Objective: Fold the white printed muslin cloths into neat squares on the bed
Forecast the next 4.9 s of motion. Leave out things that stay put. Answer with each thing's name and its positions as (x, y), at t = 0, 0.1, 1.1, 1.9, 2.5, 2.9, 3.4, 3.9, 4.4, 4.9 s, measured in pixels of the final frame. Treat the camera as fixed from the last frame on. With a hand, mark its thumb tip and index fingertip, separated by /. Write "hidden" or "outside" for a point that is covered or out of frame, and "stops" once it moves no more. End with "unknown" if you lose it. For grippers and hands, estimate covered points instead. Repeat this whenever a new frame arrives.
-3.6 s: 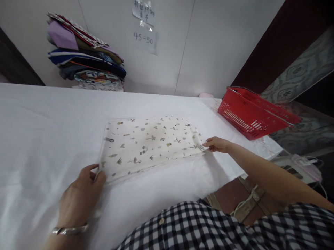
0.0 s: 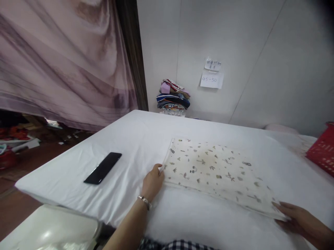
white printed muslin cloth: (215, 171) (212, 170) (204, 166) (206, 165) (225, 154) (234, 166) (240, 174) (236, 172) stops
left hand: (161, 172)/(162, 167) (161, 172)/(161, 167) (162, 169)/(161, 166) (163, 163)/(161, 161) (262, 174)/(263, 165) (251, 178)/(253, 172) (232, 172)/(227, 160) (230, 174)/(226, 164) (229, 154)/(224, 145) (221, 151)/(215, 144)

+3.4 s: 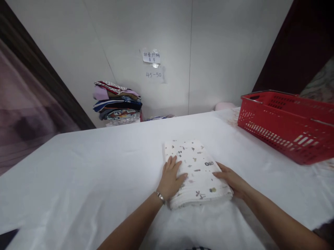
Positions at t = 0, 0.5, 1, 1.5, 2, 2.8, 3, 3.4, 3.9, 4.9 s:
white printed muslin cloth: (195, 170) (192, 170) (192, 170) (192, 170) (183, 167) (153, 169) (157, 166) (156, 165) (152, 167) (152, 164)
left hand: (185, 174)/(181, 162) (184, 178)/(181, 165) (182, 153)/(178, 145) (174, 154)/(170, 147) (164, 164)/(163, 159) (120, 182)/(120, 170) (121, 178)/(123, 169) (117, 176)/(119, 168) (131, 194)/(125, 189) (144, 198)/(144, 189)
right hand: (213, 174)/(208, 161) (212, 172)/(209, 162) (193, 195)/(185, 176) (203, 174)/(199, 165) (196, 168)/(200, 157) (169, 166)/(166, 157) (171, 169)/(168, 160) (172, 169)/(168, 160) (166, 182)/(158, 171) (189, 155)/(186, 146)

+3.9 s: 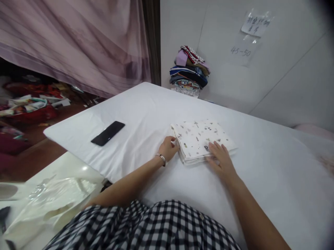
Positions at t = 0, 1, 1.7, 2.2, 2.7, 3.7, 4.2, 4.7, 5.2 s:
white printed muslin cloth: (201, 140) (201, 137) (201, 138) (201, 138) (200, 138) (202, 141) (205, 142) (206, 141) (216, 146)
left hand: (179, 147)/(175, 141) (189, 156)/(191, 150) (189, 160)/(192, 153) (186, 160)/(190, 156) (181, 161)/(192, 154) (168, 153)/(182, 143) (178, 153)/(187, 145) (180, 156)/(189, 149) (186, 148)/(191, 140)
right hand: (209, 158)/(208, 146) (237, 153)/(239, 143) (236, 143)/(235, 140) (235, 149)/(233, 146) (233, 147)/(230, 146) (230, 150)/(231, 142) (235, 148)/(234, 140) (238, 146)/(237, 141) (266, 144)/(259, 140)

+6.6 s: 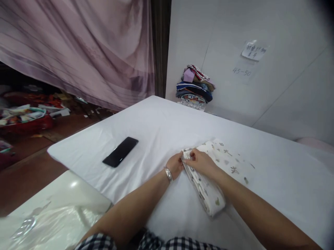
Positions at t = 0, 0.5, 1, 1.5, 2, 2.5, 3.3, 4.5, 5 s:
right hand: (186, 160)/(191, 158) (189, 156)/(192, 160) (192, 155)/(194, 159) (189, 158)/(189, 159) (191, 156)/(192, 159) (188, 157)/(190, 158) (194, 154)/(197, 157) (189, 155)/(190, 154) (190, 156)/(188, 153)

